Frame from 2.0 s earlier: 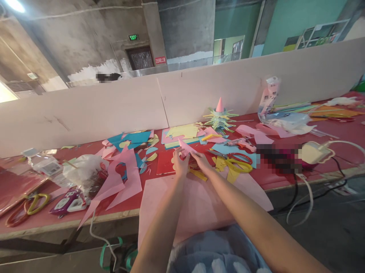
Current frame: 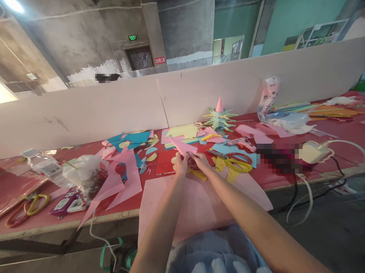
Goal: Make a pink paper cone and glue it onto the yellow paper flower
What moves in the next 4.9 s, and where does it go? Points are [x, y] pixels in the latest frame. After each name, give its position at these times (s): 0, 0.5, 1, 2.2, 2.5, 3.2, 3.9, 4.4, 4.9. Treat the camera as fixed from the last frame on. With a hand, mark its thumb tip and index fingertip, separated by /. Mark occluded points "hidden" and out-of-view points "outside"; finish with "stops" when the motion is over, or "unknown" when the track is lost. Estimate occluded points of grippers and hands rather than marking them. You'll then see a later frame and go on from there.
pink paper cone: [182, 146] [182, 146] [182, 146] [187, 145] [186, 145] [190, 144] [190, 147] stops
left hand: [187, 152]/[186, 154] [186, 152]/[185, 152] [186, 152]/[185, 151] [187, 152]/[187, 151] [187, 152]/[183, 147] [190, 155]/[194, 151] stops

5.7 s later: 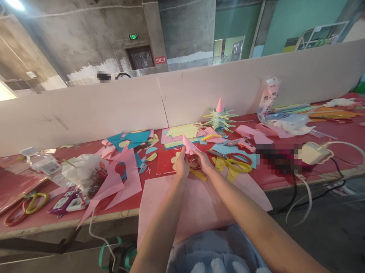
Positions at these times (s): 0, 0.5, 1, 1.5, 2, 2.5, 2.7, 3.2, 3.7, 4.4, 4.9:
left hand: [185, 155]/[184, 146] [187, 155]/[185, 144] [191, 156]/[194, 151] [189, 156]/[193, 150] [190, 156]/[193, 150] [189, 156]/[194, 152] [189, 155]/[193, 153] [189, 155]/[193, 153] [187, 154]/[188, 153] [187, 155]/[187, 154] [187, 155]/[182, 147]

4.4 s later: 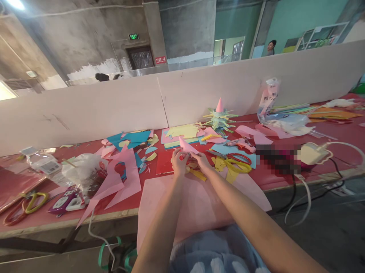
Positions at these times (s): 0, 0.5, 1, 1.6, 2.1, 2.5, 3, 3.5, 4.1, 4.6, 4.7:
left hand: [187, 155]/[187, 154] [187, 155]/[182, 147] [188, 155]/[179, 147] [185, 152]/[182, 150] [184, 151]/[181, 148] stops

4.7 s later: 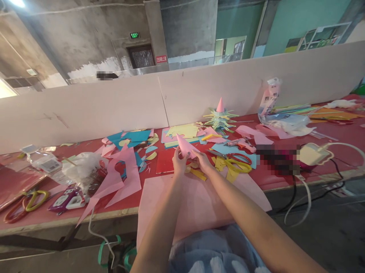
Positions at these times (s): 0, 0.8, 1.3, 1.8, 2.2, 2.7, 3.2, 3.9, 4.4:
left hand: [188, 152]/[180, 145] [188, 157]/[192, 152] [187, 155]/[191, 149] [189, 155]/[193, 151] [190, 154]/[193, 152] [191, 155]/[194, 153] [191, 154]/[193, 153] [189, 154]/[190, 154] [188, 154]/[190, 154]

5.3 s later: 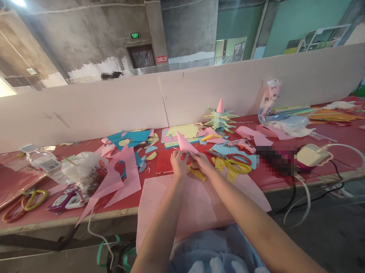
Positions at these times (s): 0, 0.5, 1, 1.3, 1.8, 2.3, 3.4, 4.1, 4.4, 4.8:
left hand: [186, 154]/[187, 153] [186, 154]/[187, 152] [187, 154]/[186, 153] [187, 154]/[187, 153] [186, 154]/[182, 147] [187, 154]/[181, 145] [190, 154]/[181, 147] [187, 152]/[179, 146] [185, 152]/[181, 145] [190, 152]/[183, 146]

